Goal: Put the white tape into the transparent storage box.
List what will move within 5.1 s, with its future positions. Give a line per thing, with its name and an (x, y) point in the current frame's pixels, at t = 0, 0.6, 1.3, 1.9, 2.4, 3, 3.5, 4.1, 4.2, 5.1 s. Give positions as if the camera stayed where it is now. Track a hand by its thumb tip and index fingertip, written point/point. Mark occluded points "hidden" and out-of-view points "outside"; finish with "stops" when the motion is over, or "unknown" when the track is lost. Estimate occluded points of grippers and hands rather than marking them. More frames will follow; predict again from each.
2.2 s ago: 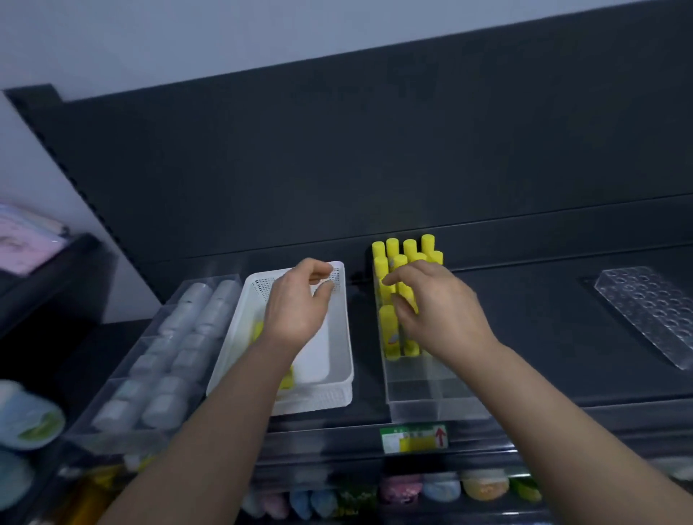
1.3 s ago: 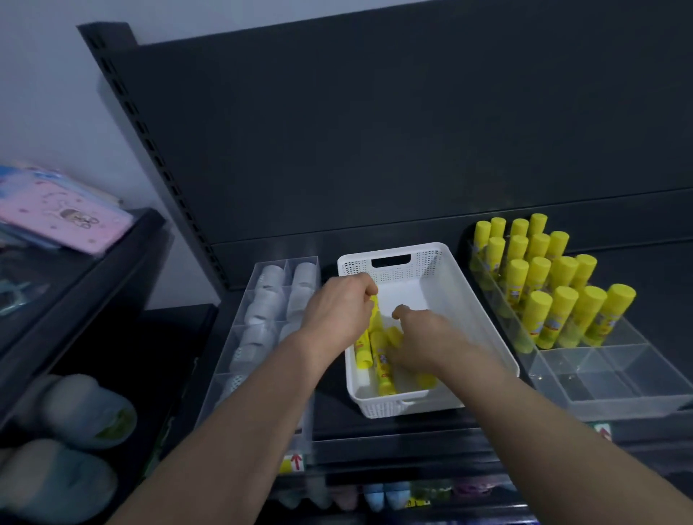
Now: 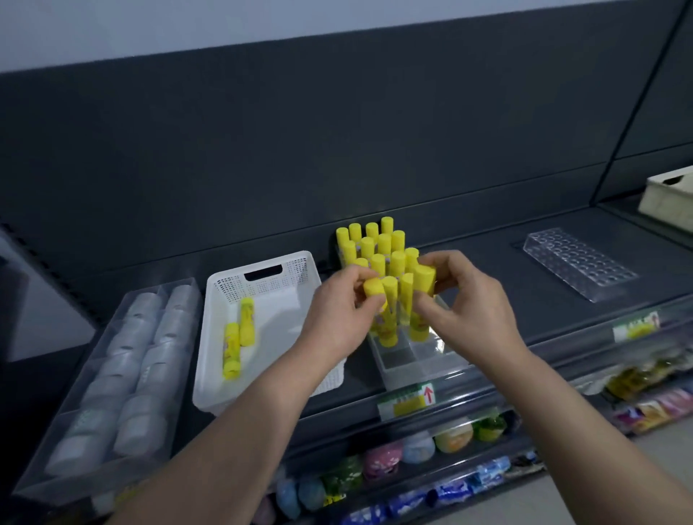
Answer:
yellow glue stick: (379, 306) (381, 323) stops
yellow glue stick: (421, 301) (404, 333) stops
yellow glue stick: (232, 350) (232, 350) (232, 350) (232, 350) (279, 316) (356, 261) (431, 316) (413, 326) stops
yellow glue stick: (247, 322) (247, 322) (247, 322) (250, 309) (286, 294) (408, 256) (469, 295) (448, 323) (449, 322) (431, 322)
left hand: (381, 294)/(379, 275) (352, 318)/(366, 297) (212, 322)/(225, 304) (194, 293)/(205, 283) (246, 328)/(255, 317) (356, 238)/(349, 220) (445, 297)/(441, 275) (424, 303)/(418, 276) (417, 301)/(411, 274) (398, 363)/(393, 369)
right hand: (417, 295)/(419, 263) (404, 329)/(391, 306) (294, 311)/(281, 302) (257, 328)/(257, 319) (289, 287)/(290, 267) (416, 245)/(412, 220) (478, 283)/(467, 256) (453, 306)/(435, 280) (455, 311)/(437, 274) (457, 336)/(470, 342)

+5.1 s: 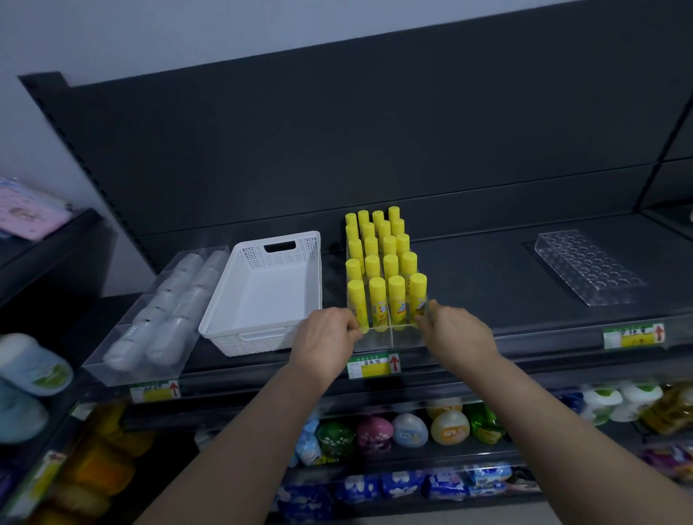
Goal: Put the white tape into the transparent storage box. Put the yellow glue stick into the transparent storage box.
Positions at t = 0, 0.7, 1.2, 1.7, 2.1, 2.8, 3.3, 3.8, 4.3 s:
white perforated basket: (269, 294) (269, 294) (269, 294) (261, 295) (245, 266) (586, 316) outside outside outside
left hand: (359, 325)/(356, 331) (331, 328)/(332, 337) (246, 306)/(251, 292) (192, 313)/(201, 309) (203, 291)/(193, 276) (515, 323)/(479, 271) outside outside outside
right hand: (419, 311)/(432, 320) (396, 315)/(413, 322) (317, 321)/(312, 303) (278, 304)/(300, 286) (253, 285)/(277, 266) (684, 427)/outside outside outside outside

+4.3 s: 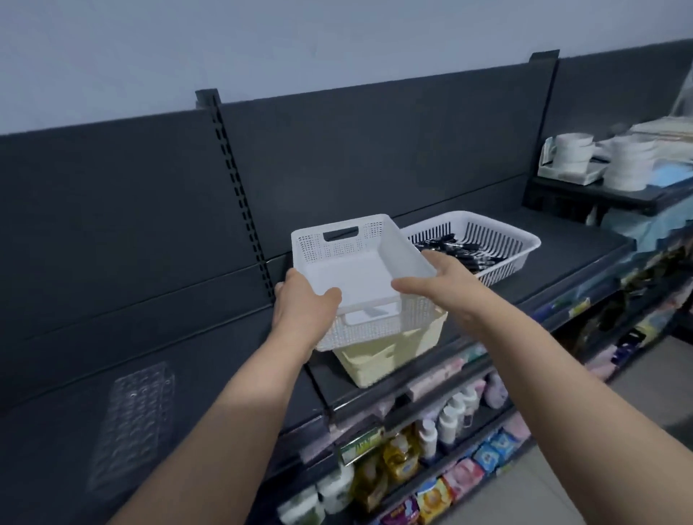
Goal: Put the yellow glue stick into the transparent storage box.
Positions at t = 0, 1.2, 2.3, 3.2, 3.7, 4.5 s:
white perforated basket: (360, 279) (378, 213) (568, 198) (569, 201) (569, 201) hidden
cream plastic basket: (392, 352) (405, 281) (586, 240) (594, 238) (594, 238) hidden
white slotted basket of black pens: (471, 249) (471, 249) (471, 249) (463, 251) (423, 266) (284, 338)
left hand: (338, 288)/(317, 274) (346, 239)/(328, 223) (556, 212)/(525, 209) (428, 273)/(406, 271) (380, 295)/(353, 292) (207, 371)/(179, 368)
right hand: (392, 282)/(405, 259) (433, 244)/(432, 209) (602, 213)/(602, 197) (508, 244)/(501, 224) (456, 243)/(455, 231) (319, 324)/(321, 295)

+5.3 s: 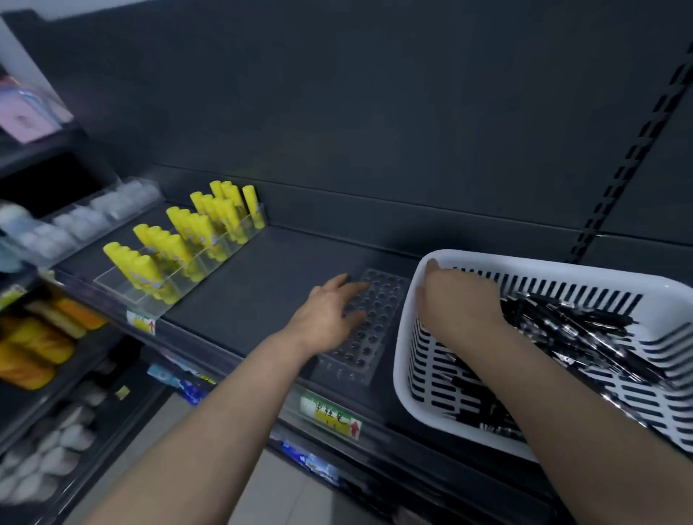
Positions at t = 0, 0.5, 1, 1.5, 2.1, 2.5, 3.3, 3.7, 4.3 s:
white slotted basket of black pens: (563, 352) (554, 364) (534, 357) stops
clear pen holder with holes: (366, 323) (363, 328) (324, 325) (327, 298) stops
black pen: hidden hidden hidden hidden hidden (476, 268) (328, 217) (337, 238) (339, 241)
black pen: hidden hidden hidden hidden hidden hidden (348, 220) (334, 223) (335, 238)
left hand: (364, 309)/(367, 278) (366, 309)/(378, 281) (352, 287)/(363, 258) (422, 311)/(425, 279) (496, 304)/(485, 280) (480, 255)/(485, 225) (320, 191)/(323, 167) (331, 223)/(338, 203) (328, 232)/(331, 200)
right hand: (431, 286)/(435, 262) (415, 298)/(418, 308) (387, 304)/(382, 306) (489, 359)/(490, 341) (527, 367)/(527, 347) (495, 327)/(529, 324) (359, 206)/(362, 190) (341, 209)/(347, 194) (337, 225)/(347, 200)

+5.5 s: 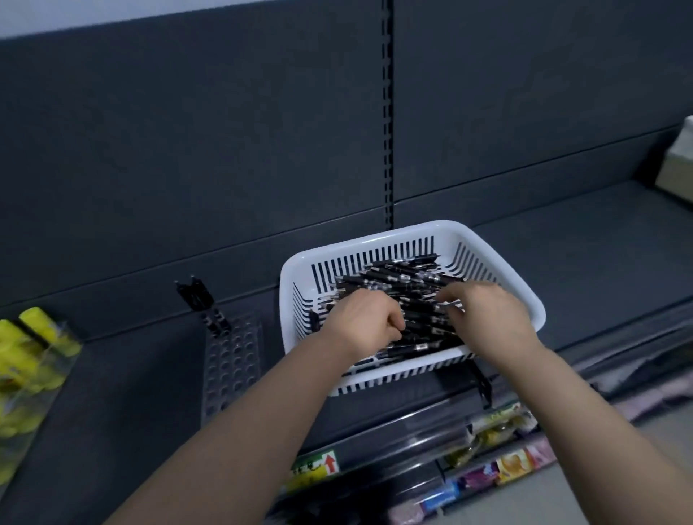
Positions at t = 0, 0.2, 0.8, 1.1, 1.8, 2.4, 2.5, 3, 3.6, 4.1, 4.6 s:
black pen: hidden hidden (357, 265) (329, 271) (208, 285) (222, 300) (218, 298) (215, 292) (215, 298) stops
black pen: hidden hidden hidden hidden (262, 261) (227, 277) (225, 277) (220, 279) (228, 295) stops
left hand: (398, 330)/(402, 324) (379, 315)/(396, 316) (358, 259)/(361, 250) (323, 250)/(327, 237) (190, 255)/(193, 239) (209, 278)/(214, 263) (203, 276)/(208, 265) (204, 286)/(192, 256) (189, 296)/(178, 264) (189, 295)/(175, 262) (299, 279)/(307, 260)
right hand: (446, 302)/(435, 291) (446, 299)/(434, 288) (403, 333)/(400, 324) (401, 330)/(403, 322) (253, 237)/(248, 225) (217, 256)/(210, 244) (216, 254)/(209, 242) (210, 255)/(200, 245) (219, 279)/(211, 269) (225, 283)/(225, 270) (375, 274)/(365, 270)

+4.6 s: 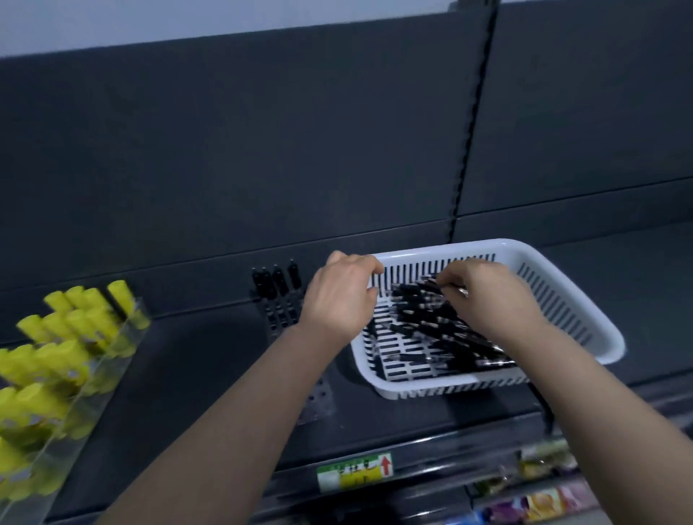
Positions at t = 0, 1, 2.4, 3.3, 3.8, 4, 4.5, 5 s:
clear pen holder with holes: (295, 346) (295, 346) (295, 346) (295, 346) (295, 346) (295, 365) (285, 373) (292, 343)
black pen: hidden (459, 350) (249, 285) (259, 300) (259, 310) stops
black pen: hidden (512, 323) (321, 269) (273, 285) (274, 306) stops
left hand: (373, 280)/(382, 263) (446, 338)/(456, 331) (243, 269)/(235, 263) (255, 287)/(247, 278) (246, 301)/(235, 296) (281, 353)/(262, 344) (277, 339)/(268, 338) (440, 294)/(438, 297)
right hand: (447, 284)/(436, 278) (526, 329)/(522, 325) (314, 262)/(322, 249) (263, 272)/(265, 257) (279, 296)/(282, 285) (317, 324)/(314, 329) (312, 319)/(314, 323) (526, 303)/(509, 301)

